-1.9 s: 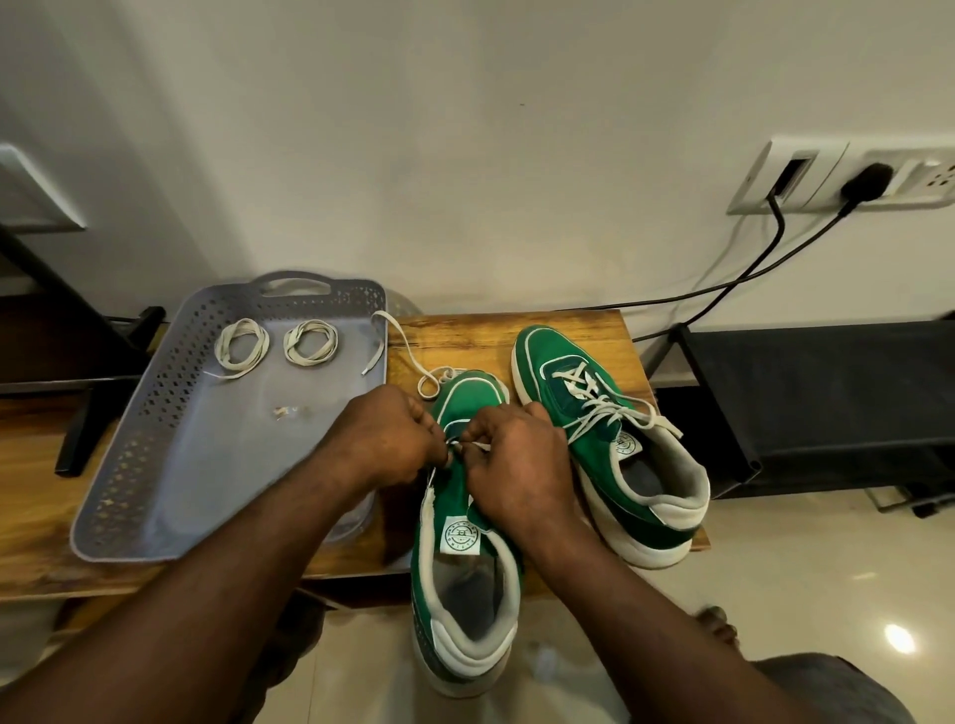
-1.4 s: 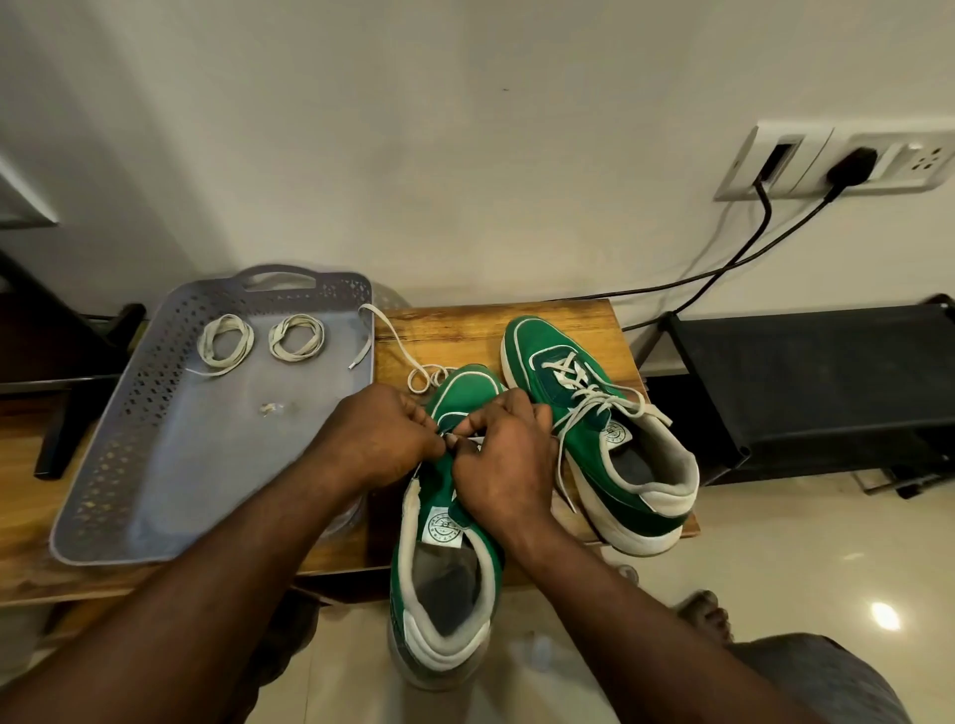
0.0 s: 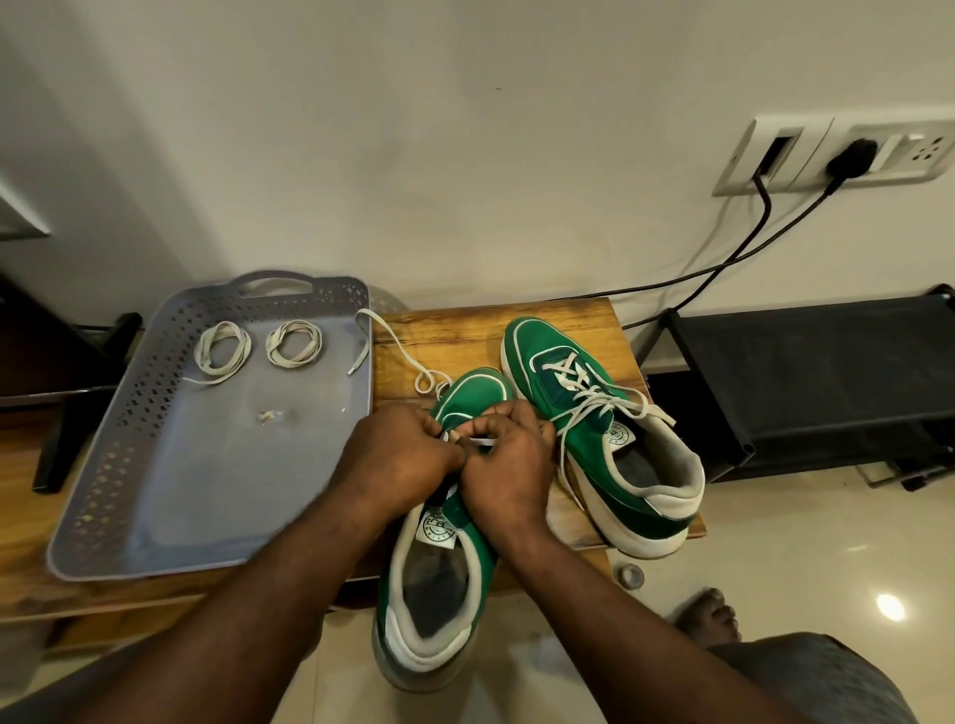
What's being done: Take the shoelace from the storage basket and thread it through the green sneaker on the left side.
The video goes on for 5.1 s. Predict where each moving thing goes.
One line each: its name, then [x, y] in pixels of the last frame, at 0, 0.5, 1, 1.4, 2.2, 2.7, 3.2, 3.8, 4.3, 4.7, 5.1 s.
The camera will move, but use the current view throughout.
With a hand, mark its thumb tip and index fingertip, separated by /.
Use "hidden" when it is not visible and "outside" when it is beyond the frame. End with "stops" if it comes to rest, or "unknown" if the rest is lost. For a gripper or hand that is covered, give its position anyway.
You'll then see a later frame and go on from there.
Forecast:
green sneaker: [443, 525] [445, 527] [455, 527] [474, 530] [482, 530] [479, 529] [481, 529] [480, 525] [487, 525] [479, 523] [487, 526]
white shoelace: [434, 388] [432, 388] [452, 438] [456, 445] [454, 451] [447, 449] [451, 435] [413, 424] [444, 428] [409, 427] [445, 435]
left hand: [460, 452]/[456, 453] [445, 467]/[450, 451] [446, 462]/[458, 433] [447, 479]/[455, 451] [452, 483]/[447, 434] [453, 493]/[450, 444] [454, 422]/[444, 446] [317, 376]/[313, 365] [418, 438]/[431, 421] [327, 387]/[337, 382] [421, 430]/[427, 421]
right hand: [458, 442]/[456, 439] [457, 446]/[455, 449] [469, 443]/[464, 446] [469, 439]/[471, 430] [472, 448]/[469, 440] [463, 448]/[459, 444] [472, 444]/[462, 412] [467, 450]/[454, 408] [469, 452]/[454, 411] [463, 451]/[452, 407] [465, 459]/[470, 401]

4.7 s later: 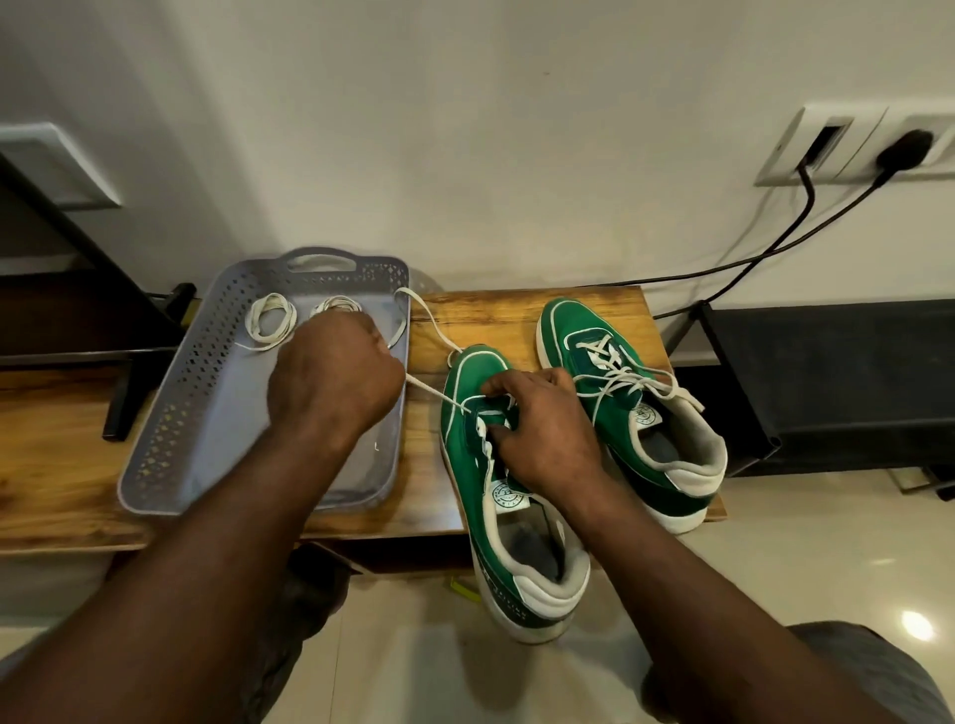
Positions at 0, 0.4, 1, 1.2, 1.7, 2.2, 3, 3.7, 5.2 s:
white shoelace: [445, 397] [477, 408] [468, 406] [476, 407] [448, 390] [478, 399] [494, 395] [488, 406] [494, 395]
left hand: [371, 355]/[380, 351] [455, 402]/[461, 394] [453, 407]/[464, 388] [460, 398]/[458, 393] [384, 330]/[400, 340] [429, 383]/[452, 365] [444, 406]/[442, 403] [465, 394]/[445, 410] [468, 376]/[449, 381]
right hand: [493, 424]/[484, 382] [495, 432]/[502, 378] [491, 423]/[518, 378] [490, 418]/[524, 395] [481, 412]/[521, 396] [550, 325]/[547, 338] [525, 343]/[567, 345] [508, 385]/[517, 357] [534, 379]/[536, 375]

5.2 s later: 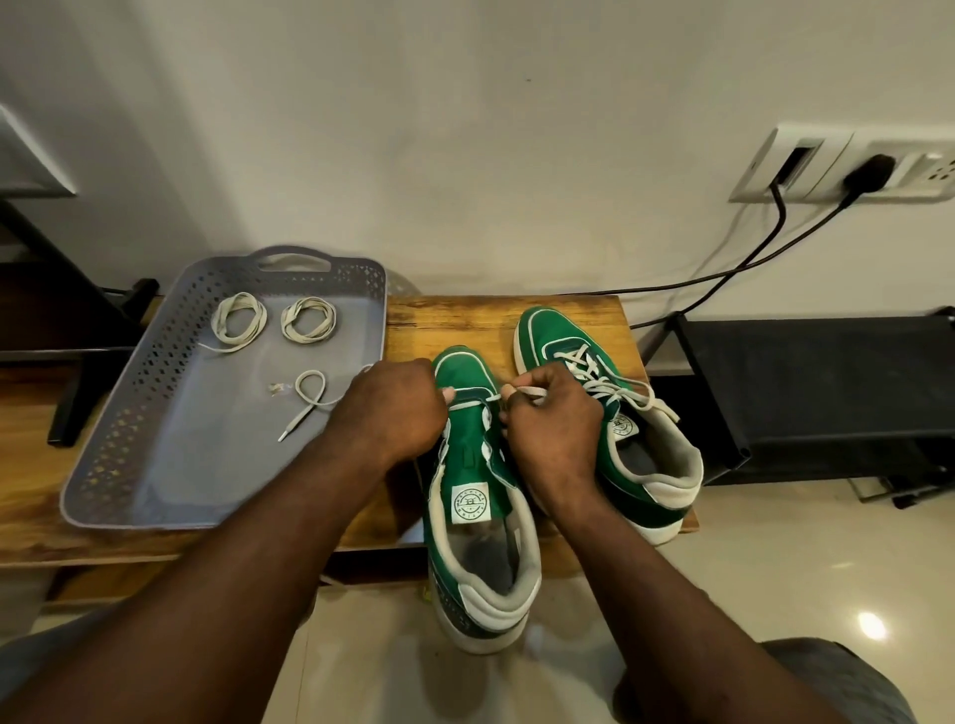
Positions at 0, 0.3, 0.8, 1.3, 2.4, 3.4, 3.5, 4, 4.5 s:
white shoelace: [470, 403] [469, 399] [461, 408] [381, 311] [467, 428] [392, 456] [390, 462] hidden hidden
left hand: [445, 383]/[424, 388] [420, 398]/[414, 394] [443, 337]/[443, 347] outside [422, 401]/[431, 388] [365, 309]/[395, 316] [351, 254]/[398, 254] unknown
right hand: [512, 388]/[514, 384] [519, 386]/[523, 384] [533, 342]/[542, 313] outside [465, 472]/[494, 425] [480, 388]/[507, 382] [554, 281]/[523, 321] unknown

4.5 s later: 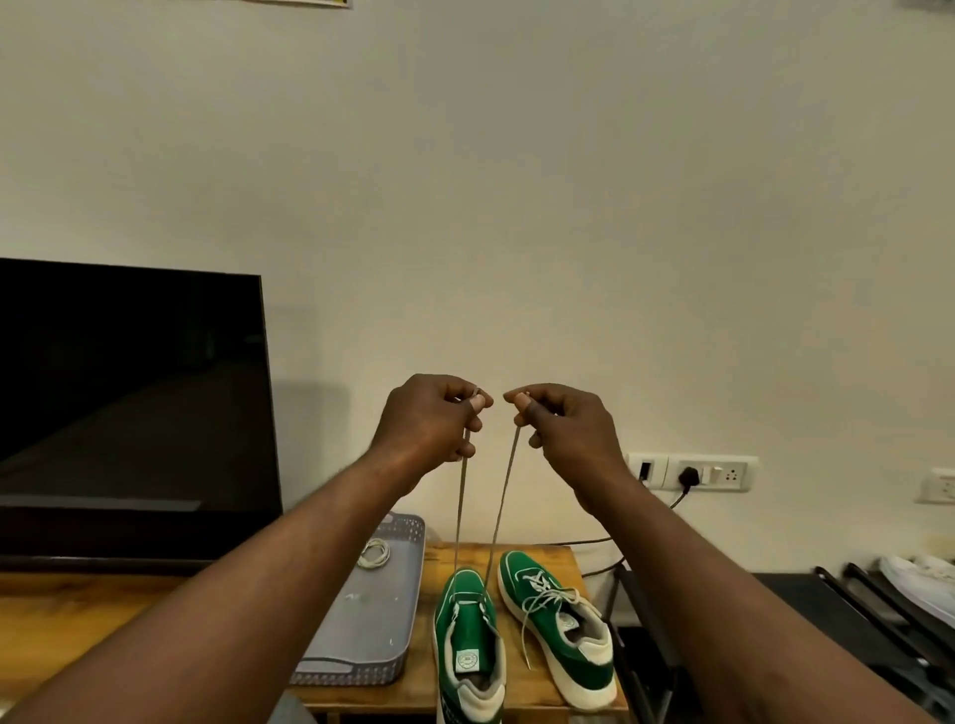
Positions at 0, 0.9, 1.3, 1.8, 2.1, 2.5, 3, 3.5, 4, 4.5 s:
white shoelace: [461, 505] [461, 505] [460, 498] [456, 551] [474, 608] [463, 637] [461, 633] [466, 641] [467, 616] [465, 613]
left hand: [474, 393]/[487, 396] [476, 387]/[482, 378] [469, 384]/[474, 376] [470, 436]/[479, 432] [474, 520]/[480, 521] [466, 600]/[468, 590] [443, 621]/[451, 615] [470, 600]/[461, 615] [472, 613]/[464, 598] [463, 619]/[466, 605]
right hand: [525, 394]/[509, 392] [518, 395]/[522, 380] [513, 394]/[517, 381] [513, 439]/[513, 428] [505, 511]/[504, 513] [489, 606]/[486, 604] [493, 619]/[489, 623] [481, 609]/[485, 604] [479, 611]/[473, 607] [470, 618]/[477, 608]

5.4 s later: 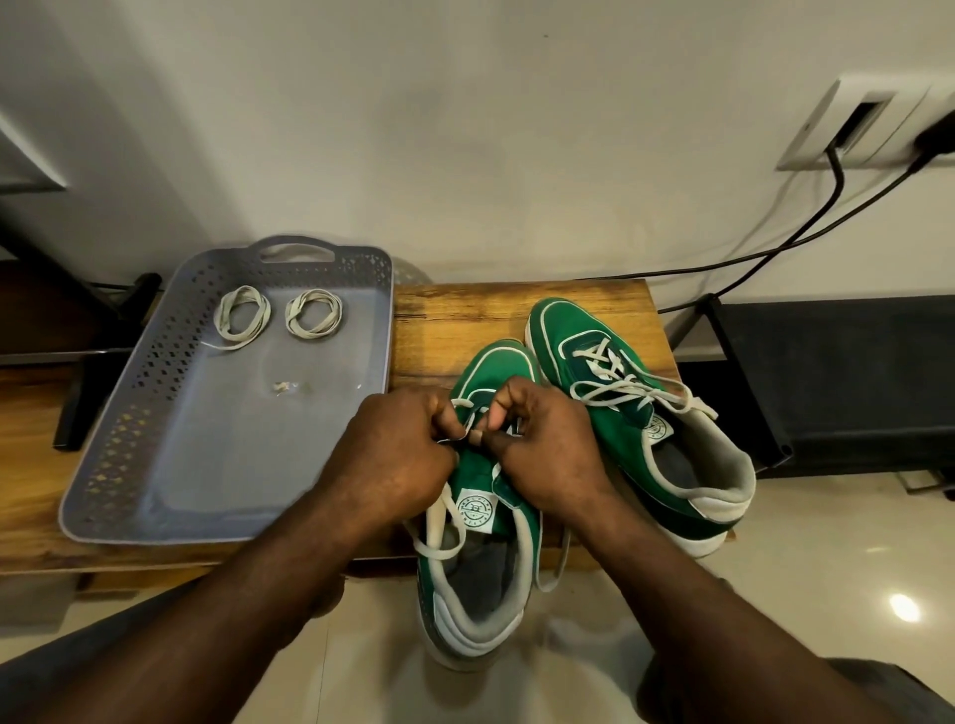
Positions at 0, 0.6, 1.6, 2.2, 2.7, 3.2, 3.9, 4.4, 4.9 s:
green sneaker: [479, 505] [480, 504] [483, 503] [485, 505] [483, 504] [483, 503] [484, 502] [486, 501] [457, 488]
white shoelace: [470, 428] [467, 431] [459, 428] [467, 436] [471, 469] [439, 433] [445, 439] [457, 444] [433, 433]
left hand: [451, 451]/[468, 439] [457, 456]/[472, 409] [459, 459]/[464, 416] [453, 408]/[445, 408] [484, 408]/[458, 419] [291, 317]/[293, 323] [389, 309]/[388, 328] [450, 399]/[444, 396] [388, 368]/[381, 387]
right hand: [475, 435]/[488, 419] [485, 436]/[483, 411] [486, 432]/[505, 436] [472, 444]/[473, 418] [477, 442]/[480, 414] [466, 447]/[472, 389] [466, 445]/[466, 374] [467, 440]/[466, 370] [448, 434]/[460, 363]

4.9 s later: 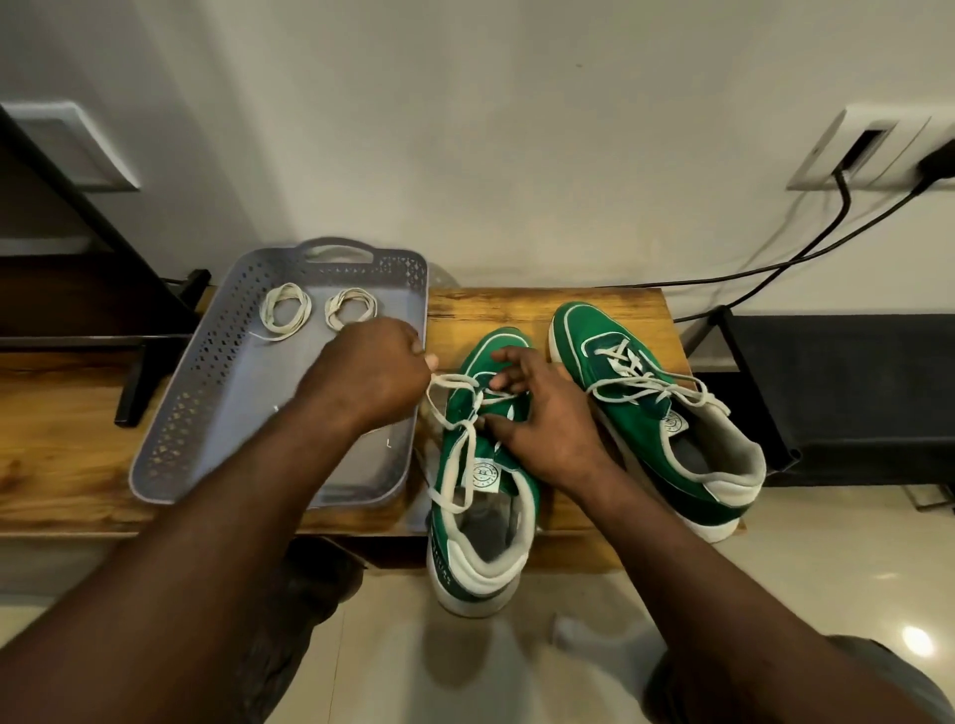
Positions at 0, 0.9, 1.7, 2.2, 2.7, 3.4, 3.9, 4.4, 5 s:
green sneaker: [485, 473] [488, 475] [501, 488] stops
white shoelace: [467, 418] [476, 424] [487, 431] stops
left hand: [428, 357]/[422, 374] [471, 388]/[467, 386] [471, 402]/[483, 408] [477, 433]/[485, 424] [481, 377]/[469, 415] [480, 424]/[467, 431] [474, 421]/[468, 420] [463, 409]/[465, 413] [495, 406]/[481, 425]
right hand: [478, 421]/[492, 356] [509, 414]/[516, 387] [496, 420]/[502, 416] [503, 400]/[496, 408] [498, 410]/[504, 420] [501, 416]/[505, 421] [494, 415]/[494, 417] [493, 422]/[503, 427] [492, 430]/[498, 414]

